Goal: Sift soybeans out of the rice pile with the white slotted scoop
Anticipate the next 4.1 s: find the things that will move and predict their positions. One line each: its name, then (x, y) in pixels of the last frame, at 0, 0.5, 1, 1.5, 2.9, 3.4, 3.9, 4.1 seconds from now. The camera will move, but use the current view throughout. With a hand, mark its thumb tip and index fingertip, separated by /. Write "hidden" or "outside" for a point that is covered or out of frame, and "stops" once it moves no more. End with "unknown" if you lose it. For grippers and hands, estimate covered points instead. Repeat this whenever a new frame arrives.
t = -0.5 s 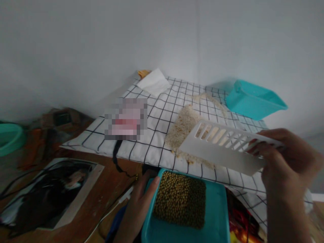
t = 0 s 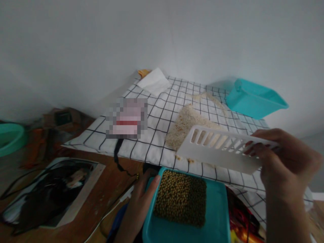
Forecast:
white slotted scoop: (226, 148) (248, 163) (249, 164) (241, 163) (231, 160) (226, 155) (232, 161) (263, 142)
left hand: (155, 177)/(154, 172) (156, 176)/(156, 173) (157, 174)/(160, 176) (157, 175)/(161, 176) (157, 175)/(159, 173) (157, 175)/(156, 172) unknown
right hand: (253, 145)/(249, 145) (282, 166)/(278, 159) (279, 166)/(277, 161) (272, 164)/(270, 158) (257, 160)/(257, 157) (252, 155)/(249, 151) (263, 161)/(258, 156) (296, 153)/(298, 146)

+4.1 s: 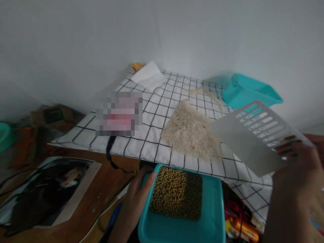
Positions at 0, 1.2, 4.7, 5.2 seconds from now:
white slotted scoop: (258, 136) (261, 159) hidden (248, 162)
left hand: (153, 171)/(155, 169) (150, 171)/(151, 168) (147, 172)/(146, 173) (145, 173)/(145, 170)
right hand: (290, 147)/(293, 140) (296, 168)/(294, 164) unknown

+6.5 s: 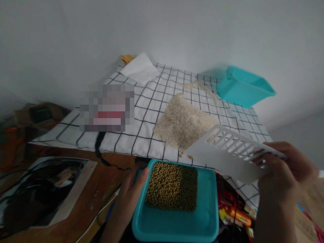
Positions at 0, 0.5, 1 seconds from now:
white slotted scoop: (234, 153) (232, 153) (239, 147)
right hand: (264, 156)/(260, 152) (261, 156)/(258, 151) (269, 151)/(266, 144)

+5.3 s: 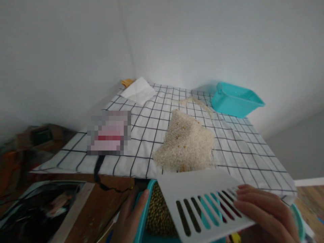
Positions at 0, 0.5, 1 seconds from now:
white slotted scoop: (205, 201) (224, 195) (239, 190)

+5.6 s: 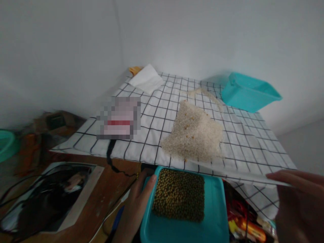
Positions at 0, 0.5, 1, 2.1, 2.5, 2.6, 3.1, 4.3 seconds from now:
white slotted scoop: hidden (235, 187) (258, 154) (234, 143) (234, 143) (234, 142) (241, 146) (236, 152)

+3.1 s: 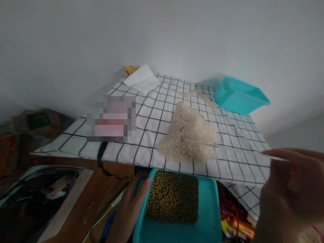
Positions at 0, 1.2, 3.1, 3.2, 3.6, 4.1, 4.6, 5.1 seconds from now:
white slotted scoop: (234, 148) (229, 155) hidden hidden (216, 164) (207, 167) (204, 165) (201, 166)
left hand: (141, 179)/(142, 176) (143, 178)/(147, 176) (147, 179)/(149, 175) (148, 179)/(150, 175) (148, 178)/(150, 176) (146, 179)/(144, 175) stops
right hand: (272, 155)/(263, 155) (261, 160)/(255, 159) unknown

